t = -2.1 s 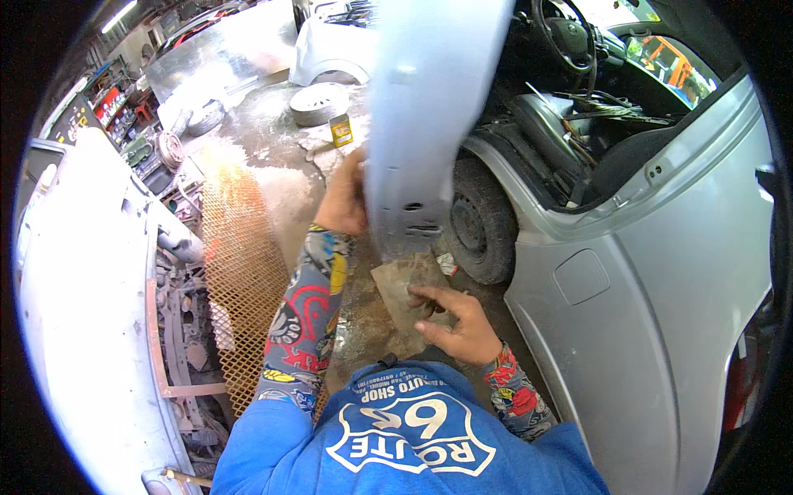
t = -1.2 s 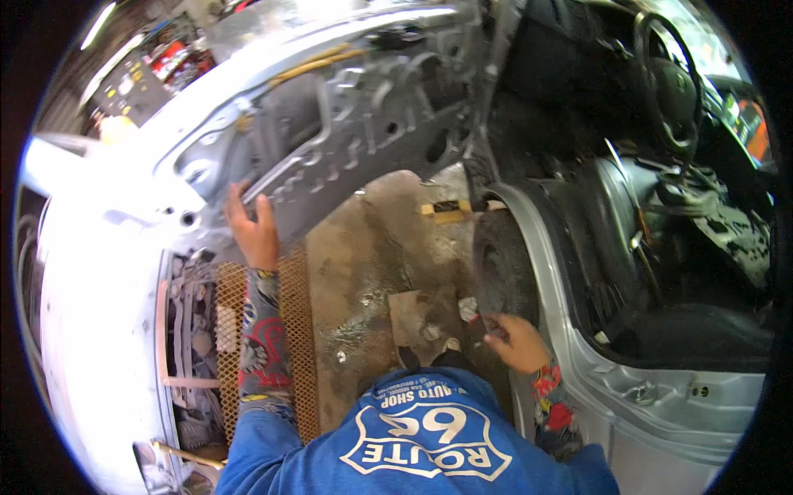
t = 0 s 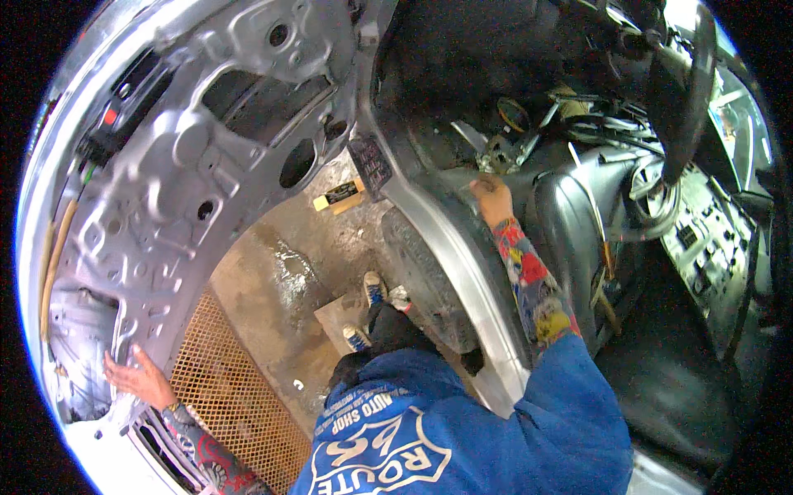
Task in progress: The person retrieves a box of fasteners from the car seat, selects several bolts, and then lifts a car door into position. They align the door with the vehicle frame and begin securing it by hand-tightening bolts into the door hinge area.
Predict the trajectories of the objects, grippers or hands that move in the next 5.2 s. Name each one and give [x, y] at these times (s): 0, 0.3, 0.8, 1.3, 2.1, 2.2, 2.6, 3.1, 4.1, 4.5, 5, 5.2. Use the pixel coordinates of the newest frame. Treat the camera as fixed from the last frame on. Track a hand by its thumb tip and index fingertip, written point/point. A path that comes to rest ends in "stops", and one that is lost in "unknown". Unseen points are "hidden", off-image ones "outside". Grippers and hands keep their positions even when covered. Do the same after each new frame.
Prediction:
silver car door: [174, 179] [188, 167] [202, 178] [207, 166] [157, 221] [154, 221] [150, 233] [229, 151] stops
cardboard box of fasteners: [341, 197] [341, 197] [341, 197] [341, 197] [341, 197] [341, 197] [341, 197] [341, 197] [341, 197] [342, 195] [342, 212] [336, 222]
metal window regulator: [511, 148] [518, 145] [518, 159] [509, 150] [507, 156] [504, 160] [493, 176] [497, 159] [473, 157] stops
L-shaped socket wrench: hidden hidden hidden hidden hidden hidden hidden hidden hidden [335, 193] [332, 213] [324, 227]
left hand: [133, 344]/[104, 351] [131, 349]/[104, 364] [125, 359]/[102, 373] [127, 350]/[103, 368] [130, 340]/[102, 349] [130, 341]/[102, 347] [140, 350]/[111, 351] [160, 301]/[153, 295] [320, 240]/[317, 246] [337, 214]/[334, 210] [338, 223]/[337, 223] [334, 236]/[333, 234]
right hand: [470, 188]/[476, 179] [509, 144]/[524, 159] [518, 154]/[528, 159] [516, 154]/[526, 140] [515, 184]/[517, 143] [513, 189]/[515, 144] [493, 181]/[498, 158] [505, 142]/[514, 161] [474, 241]/[483, 226] unknown

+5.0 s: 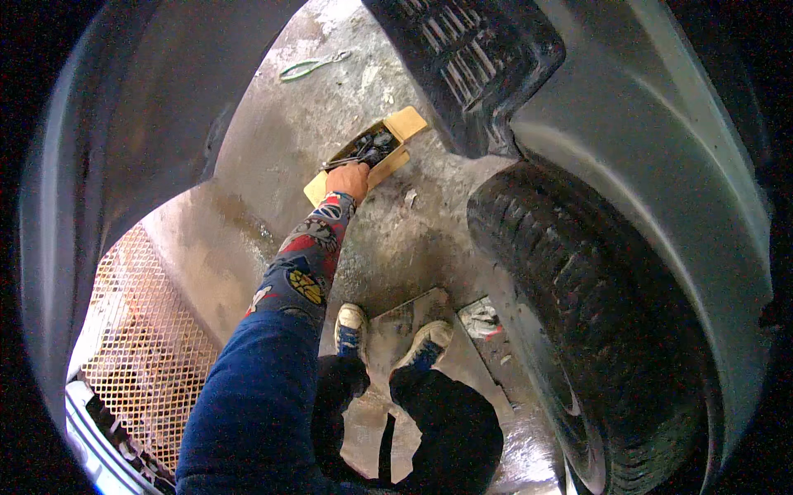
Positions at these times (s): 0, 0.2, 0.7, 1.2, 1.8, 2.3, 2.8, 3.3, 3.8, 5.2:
cardboard box of fasteners: [367, 153] [352, 184] [310, 385] [388, 492] hidden hidden hidden hidden hidden hidden
L-shaped socket wrench: [347, 160] [329, 196] [288, 365] [343, 433] hidden hidden hidden hidden hidden hidden
left hand: [360, 178]/[359, 177] [351, 214]/[349, 209] [318, 389]/[318, 378] [367, 460]/[367, 450] unknown

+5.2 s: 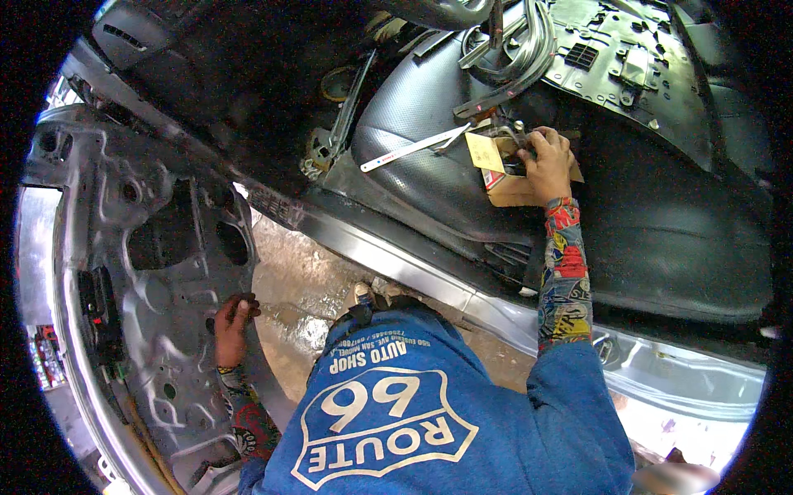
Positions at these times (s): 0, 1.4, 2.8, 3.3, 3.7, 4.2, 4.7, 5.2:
cardboard box of fasteners: [518, 167] [518, 167] [518, 167] [518, 167] [518, 167] [529, 178] [534, 181] [532, 167]
L-shaped socket wrench: [515, 136] [433, 125] stops
clear blue-handled screwdriver: hidden hidden [437, 94] [362, 122] [393, 111] [436, 98] stops
left hand: [244, 298]/[250, 296] [211, 350]/[211, 367] [213, 344]/[214, 365] [215, 342]/[211, 365] [213, 347]/[212, 366] [216, 351]/[216, 370] [221, 341]/[213, 365] [215, 347]/[215, 366]
right hand: [522, 150]/[529, 138] [526, 115]/[530, 114] [441, 104]/[429, 85] [372, 130]/[360, 116] [397, 122]/[406, 92] [557, 170]/[570, 168] [549, 182]/[567, 150] [548, 164]/[547, 126]

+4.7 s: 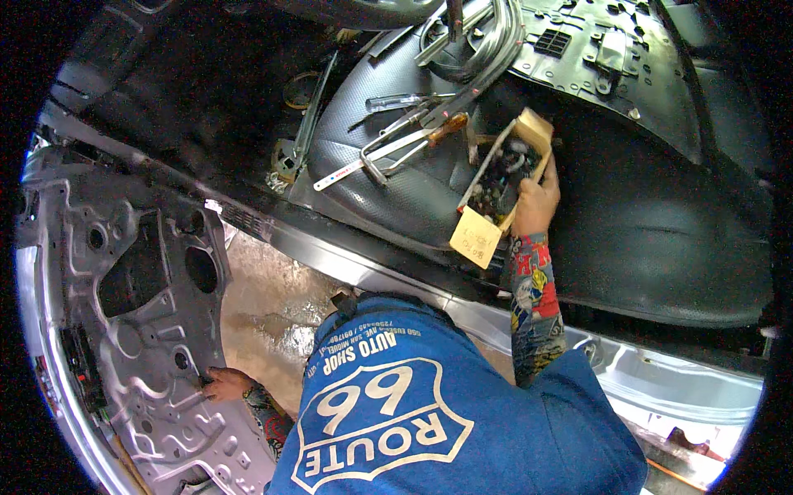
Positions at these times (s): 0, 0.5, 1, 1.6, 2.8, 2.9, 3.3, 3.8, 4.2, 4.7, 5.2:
silver car door: [136, 337] [141, 343] [141, 342] [150, 326] stops
cardboard box of fasteners: [503, 183] [501, 168] [505, 161] [518, 182] [513, 170] [515, 167] [512, 167] [508, 165] [502, 169] [503, 167] [506, 164]
gray metal bracket: hidden hidden hidden hidden hidden hidden hidden [521, 165] [494, 137] [461, 164] hidden
left hand: [207, 364]/[202, 388] [202, 371]/[204, 388] [203, 372]/[199, 388] [203, 300]/[203, 295] [499, 182]/[490, 180] [497, 187]/[485, 182] [497, 180]/[485, 176] [508, 179]/[496, 169] [470, 144]/[466, 151] [452, 175]/[444, 156] [491, 180]/[485, 176]
right hand: [521, 181]/[540, 145] [520, 162]/[517, 120] [521, 162]/[526, 131] [522, 182]/[553, 163] [529, 183]/[539, 160] [530, 184]/[536, 159] [532, 182]/[537, 161] [526, 181]/[531, 164] [533, 183]/[533, 164] [515, 182]/[530, 159] [516, 189]/[525, 162]

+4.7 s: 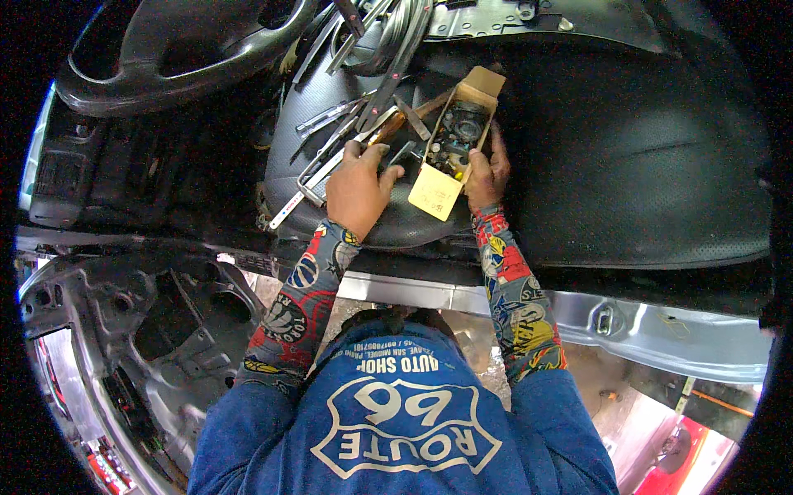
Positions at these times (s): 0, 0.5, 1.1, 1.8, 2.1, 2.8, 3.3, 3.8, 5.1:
small metal bolt: hidden hidden hidden hidden [464, 148] [500, 182] [498, 181] [495, 214] hidden
left hand: [398, 168]/[386, 153] [450, 158]/[443, 156] [441, 155]/[438, 151] [447, 154]/[441, 152] [462, 149]/[464, 144] [448, 159]/[444, 154] [455, 150]/[455, 142] [438, 190]/[437, 162] [434, 152]/[427, 145]
right hand: [475, 151]/[485, 122] [477, 158]/[480, 127] [488, 153]/[479, 127] [483, 177]/[482, 162] [492, 172]/[492, 155] [496, 180]/[494, 169] [502, 183]/[489, 170] [496, 184]/[481, 180] [459, 154]/[472, 142]

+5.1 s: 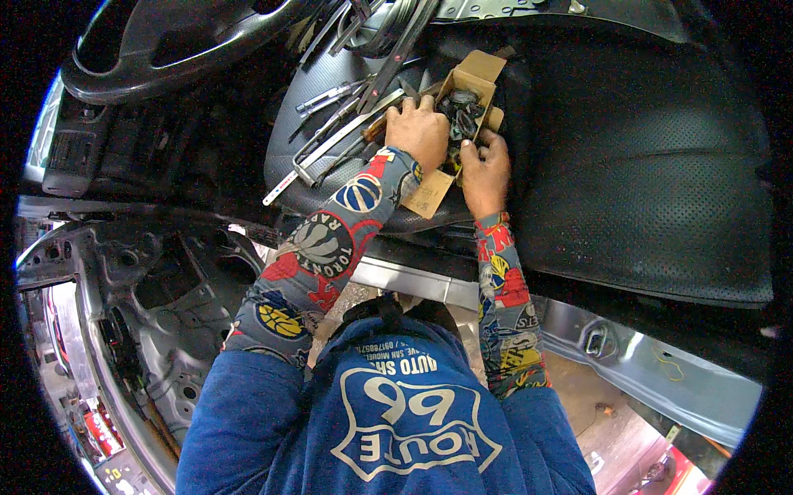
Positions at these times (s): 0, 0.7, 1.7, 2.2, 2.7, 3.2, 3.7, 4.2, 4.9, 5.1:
cardboard box of fasteners: [461, 126] [463, 131] [473, 138] [485, 135] [484, 136] [485, 135] [477, 135] stops
wooden-handled hammer: [457, 76] [457, 76] [457, 76] [457, 76] [457, 76] [454, 61] [306, 97] [327, 98] [318, 120] [318, 120]
round black plastic part: hidden hidden [490, 108] [452, 59] [444, 63] [436, 67] [428, 71] stops
left hand: [438, 138]/[432, 131] [442, 129]/[442, 105] [492, 129]/[478, 107] [456, 77]/[457, 70] [448, 78]/[439, 63] [452, 91]/[434, 86] [294, 145]/[285, 141] [314, 106]/[298, 97] [458, 134]/[458, 126] [464, 124]/[460, 115]
right hand: [462, 141]/[479, 131] [476, 137]/[484, 125] [483, 172]/[503, 147] [495, 165]/[513, 139] [492, 164]/[510, 137] [495, 165]/[512, 140] [485, 166]/[498, 138] [503, 151]/[506, 135] [524, 153]/[502, 138] [525, 153]/[502, 138]

